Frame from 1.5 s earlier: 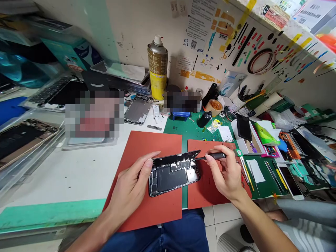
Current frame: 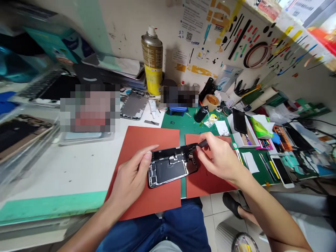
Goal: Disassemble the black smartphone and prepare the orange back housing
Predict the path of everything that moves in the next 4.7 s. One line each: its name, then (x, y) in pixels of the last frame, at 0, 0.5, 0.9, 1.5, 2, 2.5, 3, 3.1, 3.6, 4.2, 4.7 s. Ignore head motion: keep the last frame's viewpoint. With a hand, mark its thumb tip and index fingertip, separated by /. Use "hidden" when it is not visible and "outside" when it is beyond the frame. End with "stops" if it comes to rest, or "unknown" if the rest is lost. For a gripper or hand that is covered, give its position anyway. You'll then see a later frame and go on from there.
opened black smartphone: (172, 167) (172, 168) (170, 167) (171, 168) (171, 168) (171, 168) (170, 169) (169, 169) (168, 171) (166, 170) (170, 170)
dark gray precision screwdriver: (201, 145) (200, 144) (200, 143) (200, 143) (202, 145) (203, 145) (212, 146) (215, 147) (196, 154) (186, 164) (175, 168)
left hand: (149, 154)/(155, 148) (151, 154)/(156, 148) (151, 151)/(158, 147) (162, 152)/(165, 144) (159, 157)/(167, 149) (159, 159)/(169, 153) (161, 160)/(170, 156) (162, 161)/(169, 157) (163, 162)/(168, 162) (159, 161)/(165, 159) (164, 136)/(165, 139)
right hand: (198, 147)/(197, 147) (197, 145)/(197, 145) (197, 145)/(198, 145) (197, 145)/(197, 143) (197, 145)/(197, 140) (198, 146)/(199, 138) (208, 145)/(213, 137) (211, 144)/(217, 138) (197, 150)/(204, 142) (183, 161)/(180, 150) (179, 162)/(174, 150)

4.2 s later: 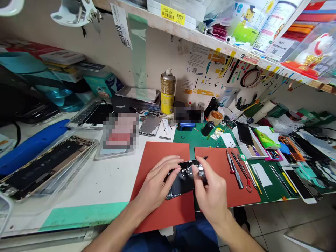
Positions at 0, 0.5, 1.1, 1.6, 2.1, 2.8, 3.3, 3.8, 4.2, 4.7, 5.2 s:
dark gray precision screwdriver: (201, 172) (191, 177) (191, 179) (191, 180) (190, 181) (190, 181) (189, 179) (236, 173) (228, 166) (219, 165) (219, 164)
left hand: (176, 170)/(183, 168) (181, 147)/(181, 151) (184, 140)/(185, 143) (186, 138)/(185, 141) (185, 144)/(185, 147) (184, 145)/(185, 148) (169, 153)/(175, 154) (165, 166)/(173, 166) (165, 166)/(172, 163) (165, 167)/(172, 165) (165, 167)/(172, 166)
right hand: (197, 170)/(194, 160) (194, 171)/(189, 161) (194, 173)/(189, 162) (189, 173)/(188, 163) (189, 174)/(187, 164) (190, 174)/(186, 163) (190, 172)/(187, 163) (231, 165)/(223, 162) (222, 167)/(231, 155) (215, 166)/(220, 156) (214, 166)/(220, 155)

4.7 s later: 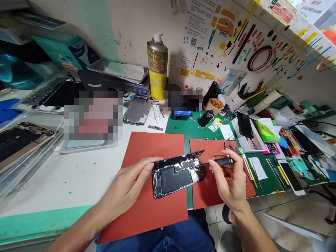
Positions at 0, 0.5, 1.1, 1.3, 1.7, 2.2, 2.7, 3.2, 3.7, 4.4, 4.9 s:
dark gray precision screwdriver: (218, 162) (218, 162) (215, 162) (214, 161) (211, 162) (210, 160) (214, 159) (212, 158) (212, 161) (211, 159) (210, 159)
right hand: (213, 163)/(220, 152) (211, 163)/(219, 151) (208, 161)/(214, 153) (207, 160)/(212, 153) (207, 162)/(207, 157) (207, 161)/(205, 157) (209, 157)/(213, 154) (208, 157)/(211, 155) (209, 163)/(208, 159) (207, 160)/(209, 160) (207, 159)/(208, 160)

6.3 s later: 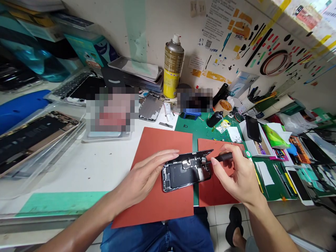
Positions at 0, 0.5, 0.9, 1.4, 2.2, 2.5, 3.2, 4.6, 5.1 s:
dark gray precision screwdriver: (220, 158) (232, 159) (206, 168) (217, 175) (189, 169) (189, 170) (189, 171) (223, 162) (221, 160)
left hand: (161, 164)/(178, 157) (165, 167)/(178, 165) (171, 173)/(176, 170) (169, 170)/(173, 175) (188, 135)/(189, 139) (188, 135)/(187, 139) (184, 133)/(190, 135) (165, 161)/(174, 153) (164, 161)/(174, 154)
right hand: (215, 159)/(218, 155) (226, 155)/(234, 152) (209, 162)/(215, 160) (210, 173)/(209, 161) (190, 164)/(185, 159) (190, 164)/(185, 159) (191, 164)/(184, 159) (216, 163)/(221, 152) (213, 162)/(219, 152)

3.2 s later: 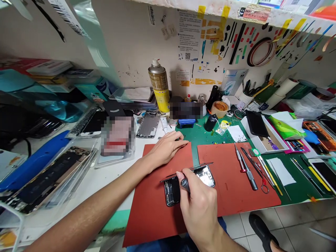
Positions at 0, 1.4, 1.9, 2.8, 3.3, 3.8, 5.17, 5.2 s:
dark gray precision screwdriver: (185, 183) (218, 169) (217, 167) (206, 170) (207, 168) (207, 169) (219, 173) (217, 174)
left hand: (181, 143)/(189, 144) (163, 176)/(173, 166) (162, 176)/(173, 166) (163, 176)/(174, 166) (161, 177)/(171, 160) (159, 181)/(176, 175) (166, 186)/(174, 181) (167, 186)/(174, 181)
right hand: (184, 177)/(180, 171) (212, 171)/(215, 159) (210, 170)/(213, 158) (202, 173)/(201, 171) (204, 170)/(202, 168) (203, 172)/(201, 167) (214, 170)/(225, 162) (214, 170)/(225, 163)

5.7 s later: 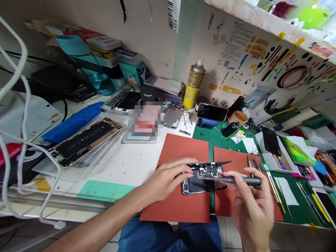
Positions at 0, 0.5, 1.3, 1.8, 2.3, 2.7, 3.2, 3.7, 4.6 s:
opened black smartphone: (204, 178) (207, 177) (212, 176) (214, 175) (213, 175) (214, 176) (210, 177) (204, 176) (203, 176)
dark gray precision screwdriver: (235, 180) (204, 178) (200, 176) (201, 177) (200, 177) (200, 177) (202, 173) (258, 186) (234, 173)
left hand: (189, 173)/(193, 176) (187, 174)/(191, 176) (202, 142)/(201, 145) (201, 143)/(202, 145) (198, 145)/(203, 147) (200, 142)/(204, 144) (189, 167)/(194, 163) (187, 164)/(196, 158) (188, 163)/(196, 160)
right hand: (240, 176)/(246, 171) (204, 172)/(202, 158) (203, 170)/(199, 163) (203, 168)/(199, 163) (202, 167)/(198, 163) (204, 170)/(199, 163) (205, 168)/(200, 159) (256, 182)/(255, 178) (226, 173)/(236, 164)

